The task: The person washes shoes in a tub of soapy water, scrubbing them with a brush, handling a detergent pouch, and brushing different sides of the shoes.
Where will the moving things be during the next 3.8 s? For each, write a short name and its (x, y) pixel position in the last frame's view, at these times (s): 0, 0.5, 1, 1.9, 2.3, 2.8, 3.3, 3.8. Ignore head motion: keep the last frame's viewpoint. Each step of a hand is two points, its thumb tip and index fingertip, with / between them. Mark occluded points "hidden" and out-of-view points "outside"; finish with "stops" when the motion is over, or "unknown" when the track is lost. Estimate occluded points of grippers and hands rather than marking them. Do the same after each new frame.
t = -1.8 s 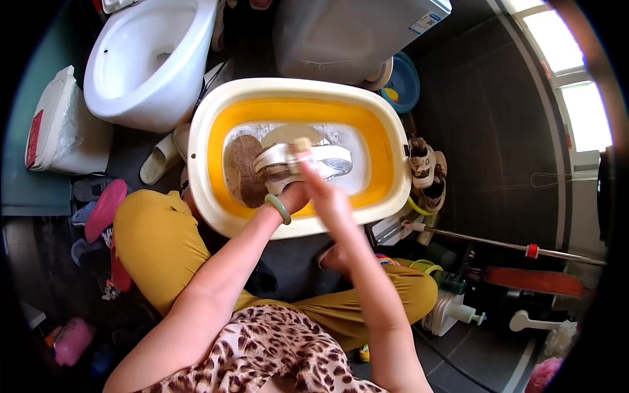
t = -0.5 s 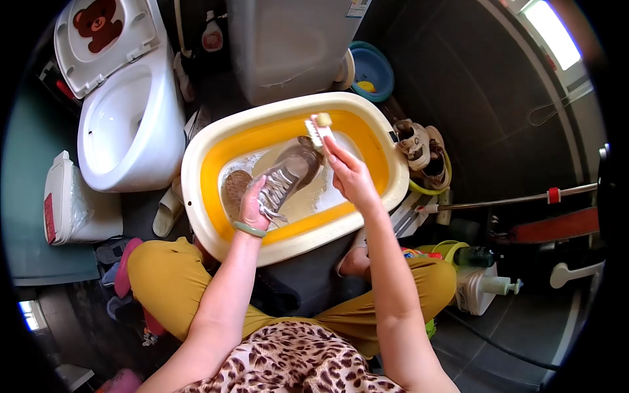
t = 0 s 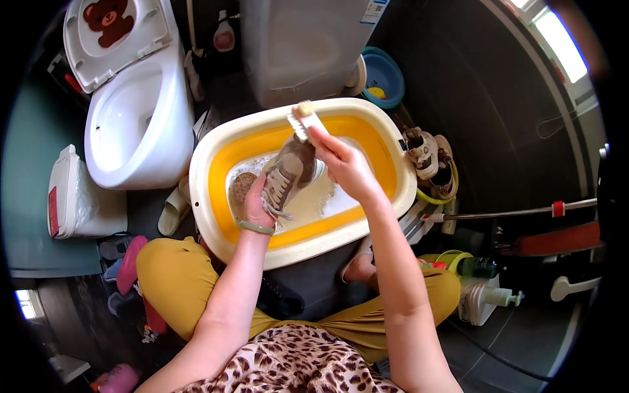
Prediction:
gray sneaker with white laces: (290, 173) (289, 176) (291, 173) (279, 157) (290, 162) (301, 164) (294, 164) (304, 168)
white shoe brush with yellow tuft: (308, 122) (296, 124) (304, 128) (295, 136) (308, 122) (307, 141) (287, 194) (303, 167)
left hand: (254, 158)/(268, 152) (253, 158)/(265, 152) (254, 155)/(266, 151) (248, 149)/(261, 139) (262, 148)/(276, 140) (268, 148)/(286, 144) (257, 155)/(279, 153) (267, 155)/(284, 150)
right hand: (312, 136)/(305, 121) (307, 136)/(301, 119) (306, 144)/(302, 127) (289, 154)/(287, 133) (301, 141)/(299, 121) (299, 157)/(295, 139) (285, 200)/(277, 184) (305, 183)/(298, 166)

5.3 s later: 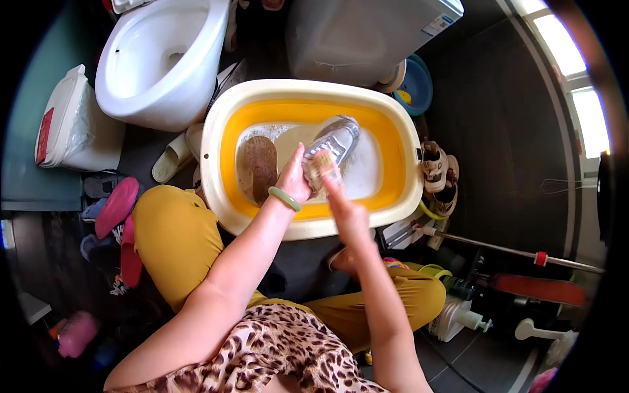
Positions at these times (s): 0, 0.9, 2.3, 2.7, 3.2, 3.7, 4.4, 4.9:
gray sneaker with white laces: (330, 150) (321, 157) (348, 118) (309, 100) (305, 90) (286, 88) (289, 94) (296, 100)
white shoe brush with yellow tuft: (326, 170) (367, 176) (416, 113) (352, 108) (331, 119) (326, 116) (323, 115) (344, 94)
left hand: (295, 130)/(314, 133) (285, 117)/(318, 122) (348, 82)/(354, 87) (325, 89)/(326, 89) (300, 61)/(309, 71) (282, 60)/(290, 69) (280, 65)/(287, 69) (288, 65)/(299, 65)
right hand: (323, 187)/(319, 169) (351, 182)/(360, 164) (408, 129)/(406, 127) (355, 128)/(364, 100) (329, 142)/(333, 116) (323, 138)/(323, 112) (320, 139)/(318, 113) (337, 117)/(339, 90)

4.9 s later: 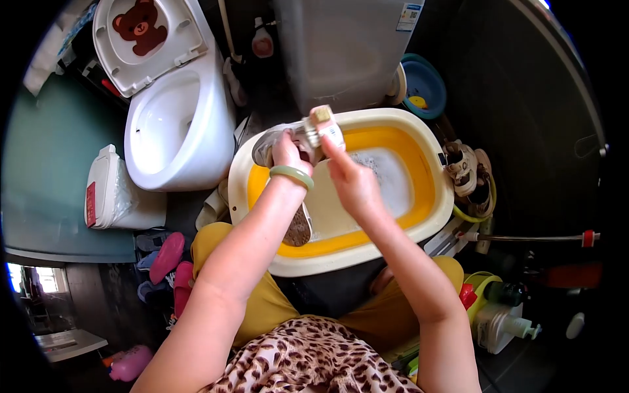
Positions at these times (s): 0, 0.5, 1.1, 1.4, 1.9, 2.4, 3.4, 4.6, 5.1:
gray sneaker with white laces: (293, 142) (304, 144) (319, 134) (326, 139) (318, 135) (322, 144) (321, 147) (323, 146) (317, 147)
white shoe brush with yellow tuft: (324, 128) (334, 115) (314, 152) (316, 124) (313, 155) (340, 120) (335, 123) (309, 155) (335, 126)
left hand: (277, 113)/(287, 110) (273, 107)/(294, 105) (289, 103)/(308, 105) (298, 104)/(311, 105) (293, 112)/(306, 112) (300, 116)/(312, 113) (299, 112)/(313, 109) (294, 117)/(303, 118) (296, 114)/(308, 110)
right hand: (324, 151)/(318, 126) (331, 136)/(330, 111) (316, 177)/(312, 150) (317, 148)/(313, 124) (316, 173)/(308, 150) (337, 138)/(336, 115) (335, 141)/(330, 119) (312, 180)/(304, 155) (335, 147)/(331, 122)

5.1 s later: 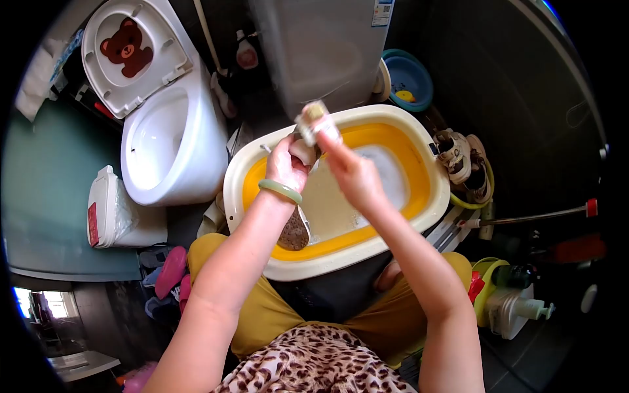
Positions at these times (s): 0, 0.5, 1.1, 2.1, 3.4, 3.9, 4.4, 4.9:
gray sneaker with white laces: (306, 147) (301, 143) (317, 148) (337, 135) (311, 152) (314, 160) (322, 158) (306, 163)
white shoe brush with yellow tuft: (319, 124) (323, 111) (300, 103) (342, 149) (337, 182) (365, 194) (373, 167) (384, 128)
left hand: (282, 117)/(293, 112) (300, 113)/(303, 115) (274, 104)/(283, 100) (290, 109)/(299, 108) (263, 118)/(271, 117) (264, 122)/(272, 117) (272, 113)/(290, 119) (263, 124)/(272, 126)
right hand: (322, 144)/(315, 120) (322, 133)/(320, 106) (302, 132)/(295, 105) (329, 179)/(328, 157) (328, 202)/(332, 179) (345, 194)/(346, 193) (324, 168)/(318, 163) (361, 162)/(361, 155)

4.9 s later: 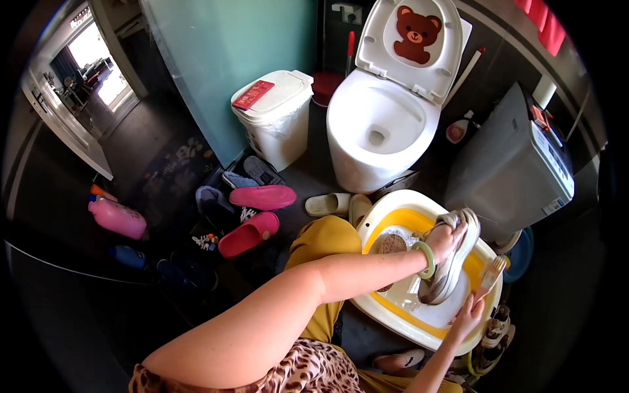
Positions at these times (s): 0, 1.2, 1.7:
gray sneaker with white laces: (450, 257) (431, 264) (428, 268)
white shoe brush with yellow tuft: (490, 277) (464, 212) (437, 252)
left hand: (458, 213)/(453, 215) (449, 190)/(458, 206) (437, 212)/(446, 225)
right hand: (462, 283)/(464, 279) (459, 227)/(465, 213) (431, 269)/(438, 255)

